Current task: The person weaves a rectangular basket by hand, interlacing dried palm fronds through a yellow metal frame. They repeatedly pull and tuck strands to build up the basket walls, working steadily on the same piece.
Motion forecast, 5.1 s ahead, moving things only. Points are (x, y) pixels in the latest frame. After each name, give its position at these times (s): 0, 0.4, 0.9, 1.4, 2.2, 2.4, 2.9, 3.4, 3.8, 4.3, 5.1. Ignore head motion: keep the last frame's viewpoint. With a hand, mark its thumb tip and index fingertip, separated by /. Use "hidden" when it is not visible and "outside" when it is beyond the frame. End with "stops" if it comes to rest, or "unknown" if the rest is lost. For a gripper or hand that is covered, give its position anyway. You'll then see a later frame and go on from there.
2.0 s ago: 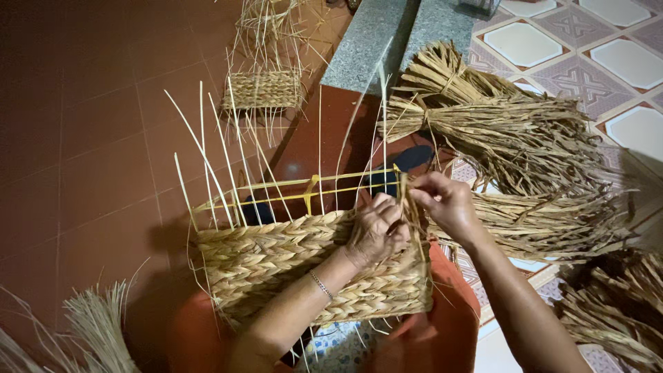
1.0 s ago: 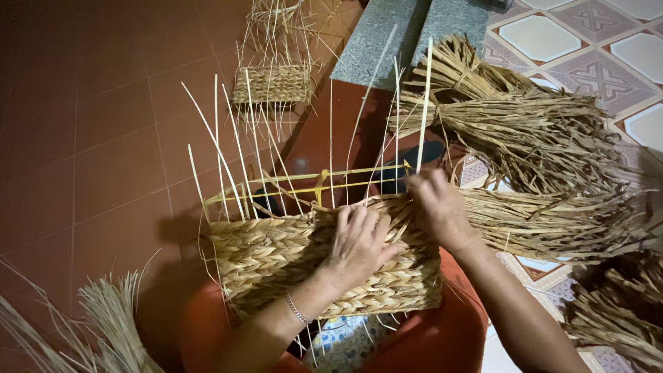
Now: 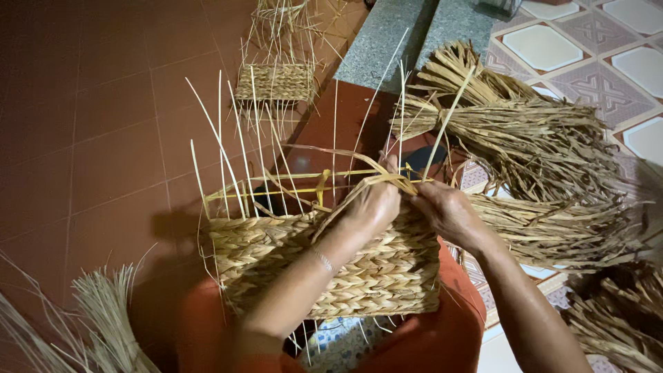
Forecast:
left hand: (386, 184)/(386, 166) (368, 201)/(383, 215) (371, 202)/(366, 179) (355, 242)/(365, 244) (376, 247)/(370, 238) (349, 231)/(361, 221) (314, 201)/(313, 204) (375, 228)/(379, 217) (379, 193)/(379, 198) (370, 224)/(362, 197) (263, 240)/(260, 241)
right hand: (415, 201)/(417, 200) (404, 200)/(402, 195) (410, 213)/(400, 200) (399, 197)/(403, 199) (397, 204)/(387, 194) (397, 222)/(387, 208) (399, 201)/(399, 202) (402, 197)/(406, 197) (401, 202)/(401, 204) (389, 209)/(385, 202) (508, 183)/(506, 184)

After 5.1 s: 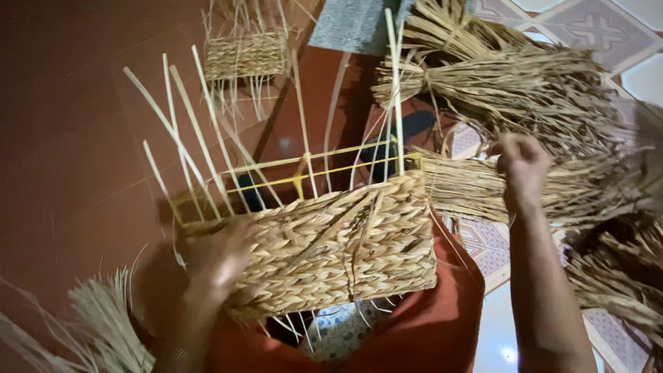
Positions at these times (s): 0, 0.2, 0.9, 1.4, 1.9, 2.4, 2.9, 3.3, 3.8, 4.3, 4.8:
woven basket on yellow metal frame: (311, 238) (305, 241) (307, 240) (308, 240) (309, 237) (311, 239) (306, 239) (306, 239) (306, 239) (323, 228) (323, 233)
long dried palm strand: hidden hidden hidden hidden (509, 182) (513, 171) (453, 208) (401, 241) (82, 308) (202, 259) (280, 223)
left hand: (248, 228)/(246, 230) (197, 248)/(192, 249) (216, 259)/(212, 250) (235, 252)/(230, 252) (239, 253)/(234, 253) (250, 257)/(248, 252) (392, 233)/(393, 208) (367, 230)/(373, 230) outside (336, 188)/(330, 181) (378, 182)/(370, 183)
right hand: (500, 139)/(498, 140) (449, 183)/(452, 176) (451, 175)/(454, 173) (445, 173)/(449, 170) (453, 181)/(459, 175) (484, 163)/(481, 160) (447, 211)/(448, 216) (394, 244)/(402, 248) (392, 239)/(381, 219) (393, 173)/(395, 156) (388, 190)/(387, 185)

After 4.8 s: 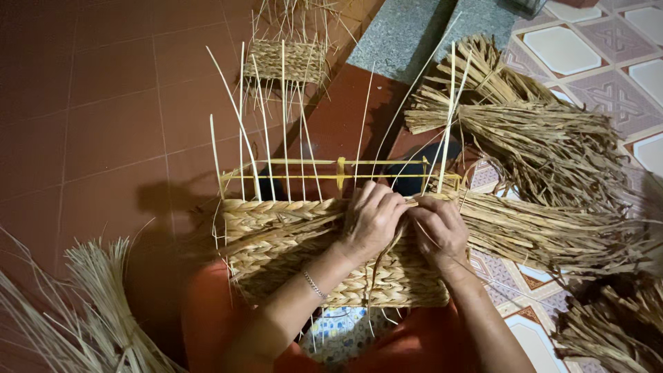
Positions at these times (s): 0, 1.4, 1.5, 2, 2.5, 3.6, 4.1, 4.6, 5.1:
long dried palm strand: (306, 225) (309, 223) (302, 225) (302, 214) (335, 253) (282, 220) (301, 224) (291, 249) hidden
left hand: (406, 203)/(399, 203) (392, 230)/(396, 221) (375, 199)/(380, 198) (364, 199)/(378, 212) (352, 206)/(349, 194) (370, 217)/(367, 208) (378, 168)/(377, 169) (367, 227)/(364, 194) (336, 219)/(338, 201)
right hand: (414, 213)/(416, 208) (404, 195)/(402, 194) (404, 194)/(403, 194) (395, 190)/(392, 184) (395, 201)/(394, 200) (383, 192)/(382, 191) (392, 193)/(390, 193) (375, 199)/(375, 202) (377, 185)/(379, 184)

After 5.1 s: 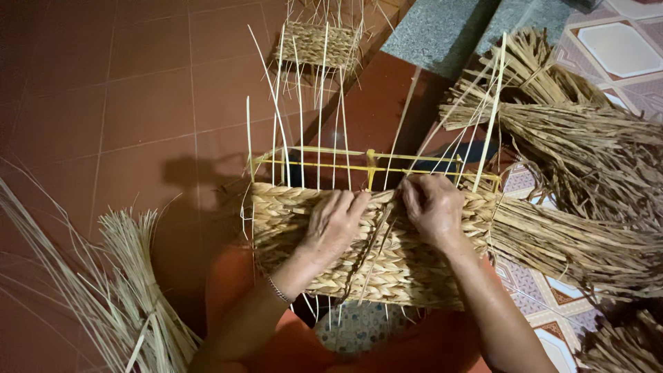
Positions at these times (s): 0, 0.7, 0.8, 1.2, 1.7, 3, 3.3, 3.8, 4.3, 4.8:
long dried palm strand: hidden hidden hidden hidden hidden (566, 239) (568, 241) (231, 212) (181, 173) (305, 190)
left hand: (361, 212)/(365, 194) (350, 192)/(356, 181) (359, 193)/(361, 178) (381, 169)/(380, 175) (386, 209)/(383, 212) (353, 206)/(352, 193) (403, 229)/(398, 211) (61, 193)/(89, 178) (317, 174)/(315, 173) (386, 189)/(380, 182)
right hand: (408, 181)/(410, 180) (399, 193)/(394, 192) (399, 183)/(397, 185) (406, 188)/(402, 188) (391, 188)/(388, 186) (535, 206)/(542, 197) (531, 218)/(541, 220) (406, 225)/(405, 221) (409, 190)/(407, 172) (404, 197)/(402, 194)

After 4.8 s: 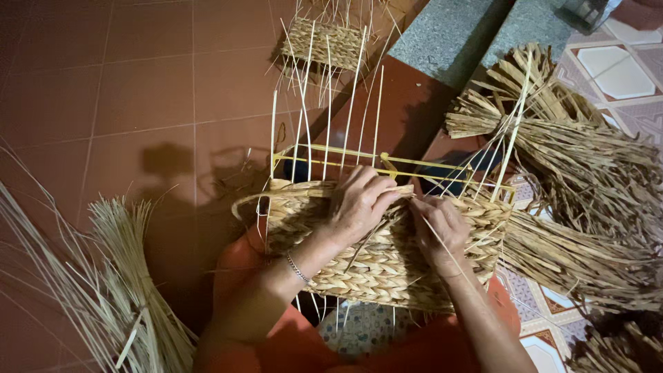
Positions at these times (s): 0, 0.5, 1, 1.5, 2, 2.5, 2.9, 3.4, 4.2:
long dried palm strand: (316, 191) (317, 190) (314, 195) (309, 147) (318, 119) (326, 182) (312, 190) (328, 236) (336, 168)
left hand: (396, 195)/(391, 187) (394, 210)/(393, 197) (360, 213)/(366, 208) (392, 206)/(398, 198) (371, 184)/(376, 188) (384, 195)/(383, 199) (377, 194)/(380, 186) (374, 181)/(371, 178) (374, 194)/(363, 177)
right hand: (415, 204)/(415, 201) (414, 187)/(422, 176) (407, 210)/(397, 191) (400, 182)/(403, 175) (406, 192)/(401, 175) (382, 205)/(382, 203) (387, 205)/(392, 187) (398, 202)/(396, 183) (492, 213)/(494, 203)

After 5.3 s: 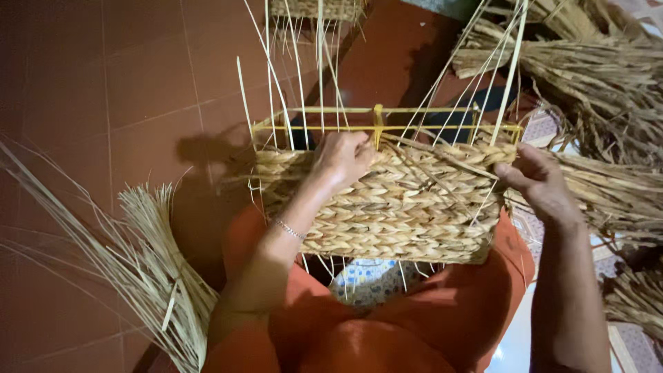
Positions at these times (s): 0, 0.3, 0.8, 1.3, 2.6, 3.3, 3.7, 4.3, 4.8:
woven basket on yellow metal frame: (378, 194) (381, 192) (387, 192) (394, 188) (386, 194) (387, 192) (387, 191) (390, 190) (394, 188)
long dried palm strand: (331, 133) (332, 135) (318, 155) (312, 145) (303, 136) (301, 118) (298, 150) (302, 153) (299, 140)
left hand: (367, 151)/(358, 159) (334, 142)/(340, 143) (334, 135)/(339, 137) (283, 130)/(292, 134) (356, 158)/(353, 151) (325, 125)/(348, 140) (351, 155)/(331, 126) (305, 155)/(310, 161) (294, 138)/(292, 131)
right hand: (500, 167)/(501, 156) (503, 188)/(511, 157) (501, 186)/(501, 168) (508, 181)/(506, 164) (384, 140)/(383, 135) (383, 132)/(385, 125) (373, 146)/(367, 141) (369, 137)/(351, 131) (374, 133)/(370, 136)

